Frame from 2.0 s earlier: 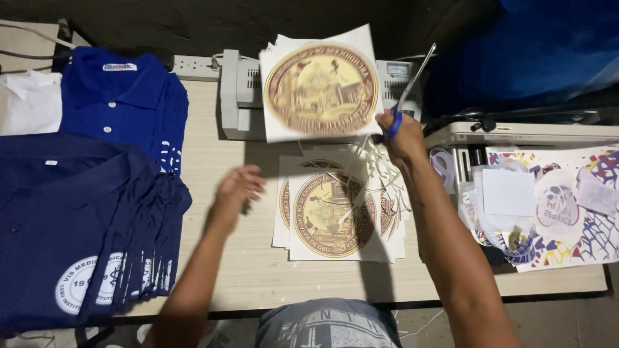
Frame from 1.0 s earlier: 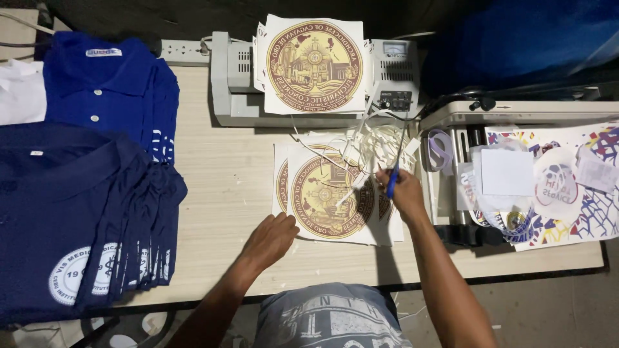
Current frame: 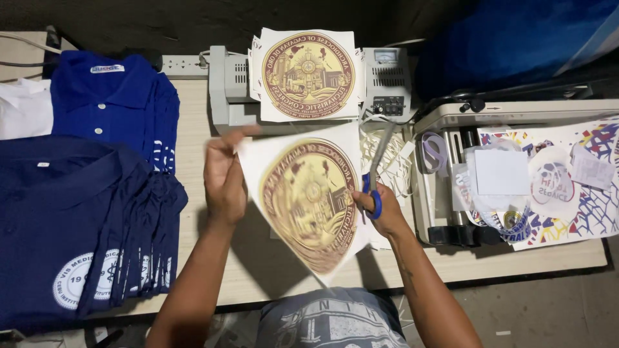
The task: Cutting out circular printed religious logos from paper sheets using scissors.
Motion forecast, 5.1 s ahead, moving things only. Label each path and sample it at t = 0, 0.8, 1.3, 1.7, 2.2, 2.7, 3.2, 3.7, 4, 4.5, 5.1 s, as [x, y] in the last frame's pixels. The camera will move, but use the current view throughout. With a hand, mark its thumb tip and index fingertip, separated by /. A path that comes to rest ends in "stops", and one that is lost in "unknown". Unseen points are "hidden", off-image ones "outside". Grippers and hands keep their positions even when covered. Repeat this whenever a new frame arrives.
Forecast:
blue-handled scissors: [373, 176] [389, 172] [388, 171] [389, 171] [390, 170] [382, 162] [363, 174] [331, 212] [332, 208] stops
paper sheet with round gold logo: [308, 203] [315, 178] [315, 178] [315, 177] [315, 177] [304, 162] [276, 144] [255, 122] [259, 119] [263, 118] [266, 115]
left hand: [245, 165]/[252, 161] [279, 193]/[289, 185] [281, 202]/[290, 189] [290, 210]/[294, 198] [299, 220]/[299, 206] [331, 221]/[336, 209] [302, 189]/[311, 185] [293, 167]/[302, 161] [296, 167]/[306, 159] [299, 167]/[308, 159] [302, 166]/[319, 164]
right hand: [352, 194]/[358, 195] [366, 184]/[370, 189] [367, 183]/[370, 189] [368, 182]/[367, 185] [368, 181]/[371, 188] [361, 170]/[361, 172] [344, 192]/[342, 188] [317, 235]/[320, 228] [319, 230]/[320, 227] [320, 229]/[322, 228] [320, 224]/[324, 231]

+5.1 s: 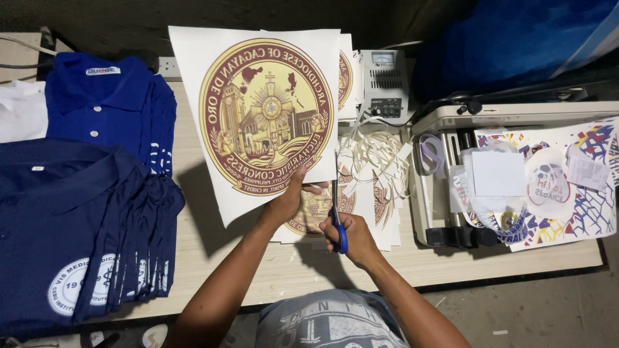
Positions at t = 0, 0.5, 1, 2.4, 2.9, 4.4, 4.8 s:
blue-handled scissors: [336, 207] [341, 199] [341, 199] [352, 184] [355, 179] [360, 175] [366, 173]
paper sheet with round gold logo: [268, 116] [278, 129] [275, 131] [292, 151] [295, 155] [298, 168] [296, 172]
left hand: [304, 167]/[320, 165] [307, 182]/[318, 192] [309, 181]/[319, 191] [316, 200]/[314, 230] [314, 206]/[312, 237] [314, 217]/[315, 237] [310, 219]/[312, 239]
right hand: [321, 224]/[324, 231] [324, 215]/[327, 223] [324, 214]/[328, 223] [334, 193]/[331, 197] [335, 188]/[333, 196] [343, 183]/[340, 188] [350, 183]/[348, 196]

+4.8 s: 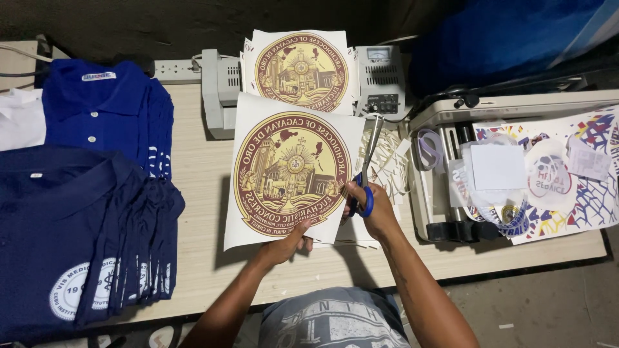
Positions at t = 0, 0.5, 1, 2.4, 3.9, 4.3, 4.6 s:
blue-handled scissors: [365, 172] [385, 170] [398, 161] [379, 167] [329, 204] stops
paper sheet with round gold logo: [294, 173] [308, 176] [330, 205] [305, 172] [245, 125] [247, 121] [251, 126]
left hand: [309, 220]/[312, 239] [305, 226]/[310, 234] [289, 219]/[292, 207] [323, 217]/[329, 212] [289, 171]/[296, 166] [287, 170]/[296, 162] [293, 174]/[300, 192]
right hand: [348, 183]/[347, 196] [366, 178]/[358, 184] [374, 180]/[378, 180] [357, 179]/[358, 181] [317, 227]/[320, 231] stops

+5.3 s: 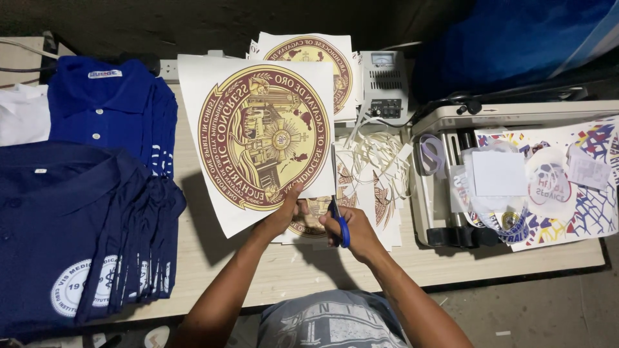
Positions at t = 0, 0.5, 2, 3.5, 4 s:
blue-handled scissors: [336, 199] [343, 195] [347, 186] [401, 155] [393, 159]
paper sheet with round gold logo: [264, 136] [274, 146] [280, 154] [306, 178] [315, 151]
left hand: [302, 185]/[305, 202] [306, 194]/[312, 210] [311, 202]/[312, 225] [285, 226]/[290, 218] [300, 214]/[303, 198]
right hand: [320, 218]/[325, 225] [325, 210]/[328, 217] [328, 195]/[329, 204] [383, 166]/[377, 165] [368, 173]/[373, 178]

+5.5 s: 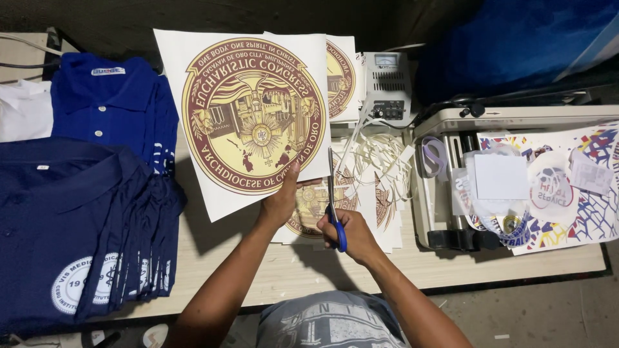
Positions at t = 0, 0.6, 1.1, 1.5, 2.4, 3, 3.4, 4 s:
blue-handled scissors: [332, 203] [337, 198] [339, 196] [343, 193] [350, 188] [350, 185] [353, 179] [355, 175]
paper sheet with round gold logo: [254, 116] [274, 120] [272, 125] [276, 130] [289, 144] [289, 150] [292, 152] [294, 156]
left hand: [296, 164]/[308, 157] [303, 175]/[314, 190] [306, 177]/[316, 186] [308, 180]/[318, 192] [312, 194]/[319, 211] [314, 198]/[323, 199] [314, 203]/[324, 213] [317, 204]/[325, 217]
right hand: [319, 223]/[321, 229] [322, 217]/[325, 222] [322, 214]/[327, 219] [324, 210]/[328, 216] [330, 198]/[329, 204] [331, 192]/[330, 198] [334, 189]/[334, 198] [334, 183]/[333, 189]

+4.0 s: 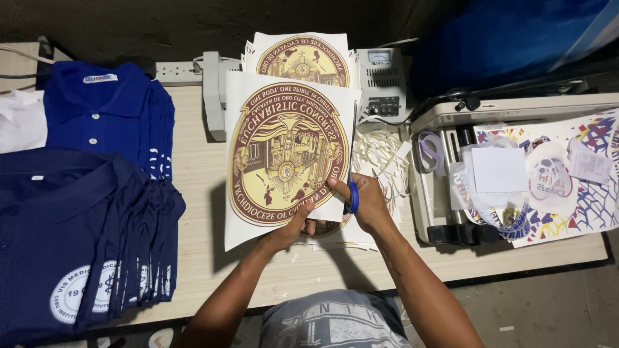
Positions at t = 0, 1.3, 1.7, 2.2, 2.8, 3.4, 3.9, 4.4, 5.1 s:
blue-handled scissors: [350, 171] [399, 151] [384, 163] [347, 180] [329, 203] [330, 201] [330, 200] [334, 192] [338, 188]
paper sheet with round gold logo: [288, 155] [304, 166] [302, 138] [264, 132] [244, 113] [244, 110] [247, 110] [257, 119] [262, 123]
left hand: [313, 202]/[322, 215] [283, 212]/[290, 202] [291, 196]/[294, 182] [302, 176]/[306, 176] [288, 161]/[300, 151] [290, 158]/[304, 147] [291, 160]/[309, 158] [298, 168]/[312, 175] [300, 172]/[312, 179]
right hand: [330, 180]/[329, 186] [383, 163]/[380, 163] [359, 177]/[368, 183] [332, 196]/[333, 197] [315, 227]/[317, 228] [317, 222]/[319, 227] [317, 220]/[322, 226] [317, 210]/[321, 216] [320, 207]/[324, 214]

